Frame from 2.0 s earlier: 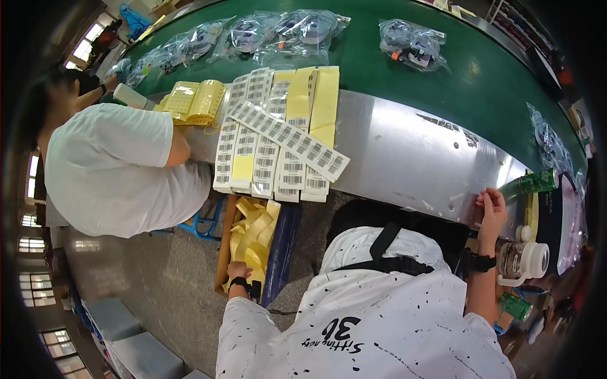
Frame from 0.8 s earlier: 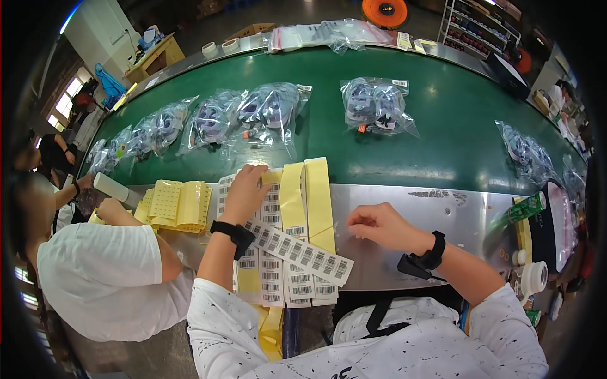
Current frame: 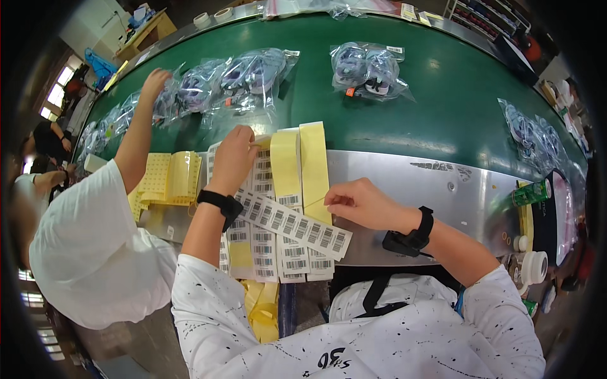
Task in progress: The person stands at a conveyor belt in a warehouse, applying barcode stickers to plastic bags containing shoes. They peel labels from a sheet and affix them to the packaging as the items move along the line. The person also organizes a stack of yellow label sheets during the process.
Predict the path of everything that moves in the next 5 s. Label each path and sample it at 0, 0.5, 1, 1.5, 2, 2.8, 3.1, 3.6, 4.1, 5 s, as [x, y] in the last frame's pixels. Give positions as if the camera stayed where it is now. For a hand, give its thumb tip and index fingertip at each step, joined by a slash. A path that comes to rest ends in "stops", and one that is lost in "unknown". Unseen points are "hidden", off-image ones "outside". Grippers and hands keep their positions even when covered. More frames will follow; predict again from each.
partly used barcode strip with yellow backing: [263, 188] [263, 188] [254, 182] [258, 181] [275, 188] stops
plastic bag of blue shoes: [521, 131] [521, 131] [521, 131] [521, 131] [521, 131] [507, 125] [472, 103] [414, 94] stops
small barcode sticker: hidden hidden hidden [260, 143] [355, 93] [512, 109] [481, 64] [466, 61] [472, 64] [449, 76]
left hand: [255, 146]/[251, 139] [248, 138]/[244, 140] [243, 145]/[242, 136] [247, 159]/[250, 148] [233, 173]/[224, 137] [268, 230]/[271, 233] [274, 234]/[275, 235] [275, 238]/[277, 241] [276, 242]/[272, 240] [278, 241]/[271, 239]
right hand: [332, 209]/[330, 206] [314, 177]/[313, 173] [261, 156]/[267, 149] [262, 153]/[263, 150] [309, 125]/[313, 119] [504, 131]/[504, 115] [452, 101]/[457, 72] [438, 73]/[447, 72] [450, 82]/[452, 76] [425, 83]/[427, 83]

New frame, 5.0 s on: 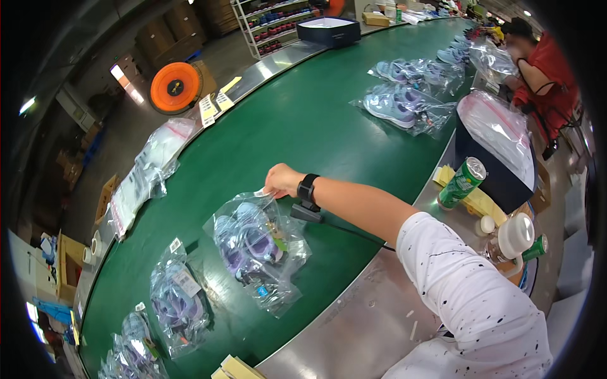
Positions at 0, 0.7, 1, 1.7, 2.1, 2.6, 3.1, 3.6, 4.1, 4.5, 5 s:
plastic bag of blue shoes: [254, 246] [254, 246] [253, 229] [312, 157] [279, 221] stops
plastic bag of blue shoes: [403, 108] [403, 108] [403, 108] [403, 108] [398, 87] [263, 111] [262, 344] stops
small barcode sticker: [263, 192] [268, 161] [268, 161] [295, 111] hidden hidden hidden hidden hidden hidden hidden
right hand: [264, 188]/[266, 185] [265, 148]/[260, 133] [245, 256]/[233, 241] [320, 143]/[315, 137] [402, 90]/[399, 84] [295, 97]/[291, 89] [308, 318]/[303, 310] outside outside outside outside

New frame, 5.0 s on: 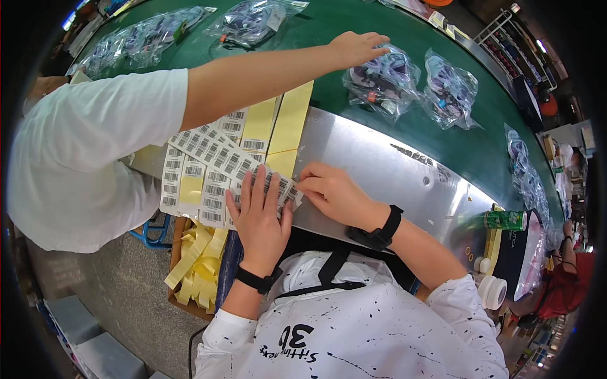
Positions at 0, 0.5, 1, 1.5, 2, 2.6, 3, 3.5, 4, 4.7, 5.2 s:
white barcode label strip: [230, 161] [230, 161] [230, 161] [230, 161] [230, 161] [230, 161] [230, 161] [239, 156] [241, 158] [251, 202] [251, 210]
small barcode sticker: [295, 194] [290, 197] [310, 166] [331, 133] [349, 57] [339, 46] [345, 48] [330, 38] stops
left hand: [284, 205]/[276, 178] [288, 206]/[274, 179] [287, 208]/[274, 178] [287, 211]/[274, 180] [283, 213]/[268, 186] [285, 214]/[271, 188] [293, 217]/[278, 189] [289, 205]/[263, 173] [255, 205]/[243, 187] [226, 156]/[225, 137] [210, 136]/[200, 110]
right hand: [309, 192]/[302, 188] [304, 194]/[297, 187] [305, 197]/[308, 194] [342, 136]/[344, 136] [352, 64]/[345, 66] [336, 54]/[335, 54] [338, 57]/[351, 59] [291, 183]/[293, 167] [281, 200]/[279, 182] [270, 237]/[260, 236] [271, 250]/[259, 242]

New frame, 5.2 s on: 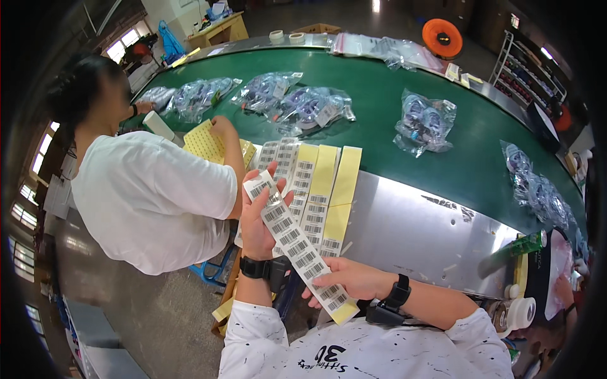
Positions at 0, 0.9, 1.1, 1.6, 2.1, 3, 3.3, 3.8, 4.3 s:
white barcode label strip: [298, 248] [308, 241] [262, 243] [263, 209] [267, 203] [280, 200] [288, 187] [295, 177] [301, 176]
left hand: [267, 191]/[258, 171] [285, 208]/[293, 202] [247, 227]/[254, 222] [258, 207]/[262, 209] [265, 204]/[262, 213] [267, 200]/[269, 207] [268, 198]/[272, 203] [267, 199]/[271, 206] [265, 201]/[265, 201]
right hand: [314, 279]/[304, 275] [299, 268]/[292, 263] [292, 258]/[286, 246] [270, 192]/[272, 188] [270, 186]/[272, 189] [274, 181]/[268, 181] [283, 154]/[275, 148] [296, 141]/[290, 138] [361, 166]/[358, 159]

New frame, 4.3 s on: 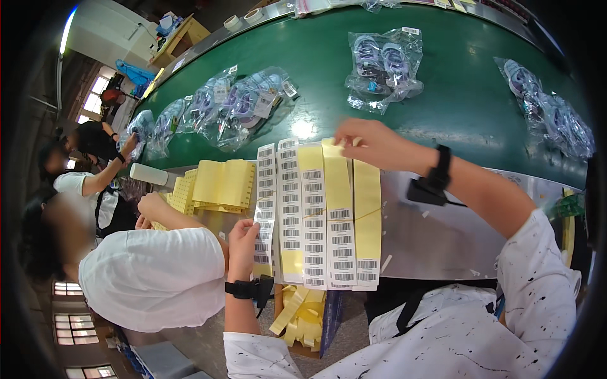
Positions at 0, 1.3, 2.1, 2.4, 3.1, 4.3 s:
white barcode label strip: [266, 204] [274, 201] [291, 185] stops
partly used barcode strip with yellow backing: [314, 210] [314, 210] [314, 210] [314, 210] [314, 210] [491, 205]
left hand: [256, 224]/[257, 224] [270, 215]/[266, 204] [255, 213]/[253, 215] [263, 192]/[253, 177] [305, 191]/[306, 188] [290, 195]/[282, 181]
right hand: [344, 152]/[339, 143] [474, 204]/[468, 201] [461, 203]/[456, 200] [456, 202]/[450, 199] [449, 180]/[442, 183] [510, 192]/[499, 156]

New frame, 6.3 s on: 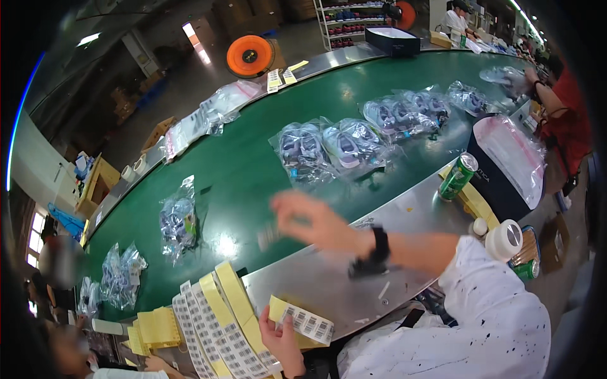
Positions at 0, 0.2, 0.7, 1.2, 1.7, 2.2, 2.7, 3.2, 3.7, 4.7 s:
partly used barcode strip with yellow backing: [302, 322] [307, 314] [310, 325] [311, 320] [312, 318] [316, 318] [320, 318] [319, 314] [326, 300] [314, 289]
plastic bag of blue shoes: [303, 152] [308, 150] [253, 194] [252, 199] [241, 197] stops
plastic bag of blue shoes: [358, 147] [358, 147] [358, 147] [358, 147] [358, 147] [358, 147] [358, 147] [358, 147] [320, 165] [279, 182]
small barcode sticker: [268, 236] [304, 108] [241, 137] [254, 138] [248, 150] [243, 159] stops
left hand: [290, 319]/[270, 307] [291, 312]/[275, 302] [300, 328]/[284, 320] [302, 323]/[287, 314] [304, 322]/[288, 313] [308, 324]/[294, 314] [312, 323]/[298, 314] [310, 317]/[296, 309] [317, 304]/[304, 292] [308, 294]/[300, 286]
right hand: [288, 230]/[286, 220] [306, 141]/[309, 122] [255, 171]/[255, 144] [265, 163]/[266, 145] [255, 150]/[259, 150] [250, 162]/[254, 161] [252, 167]/[254, 166] [261, 152]/[255, 136] [328, 168]/[327, 146] [317, 275]/[315, 271]

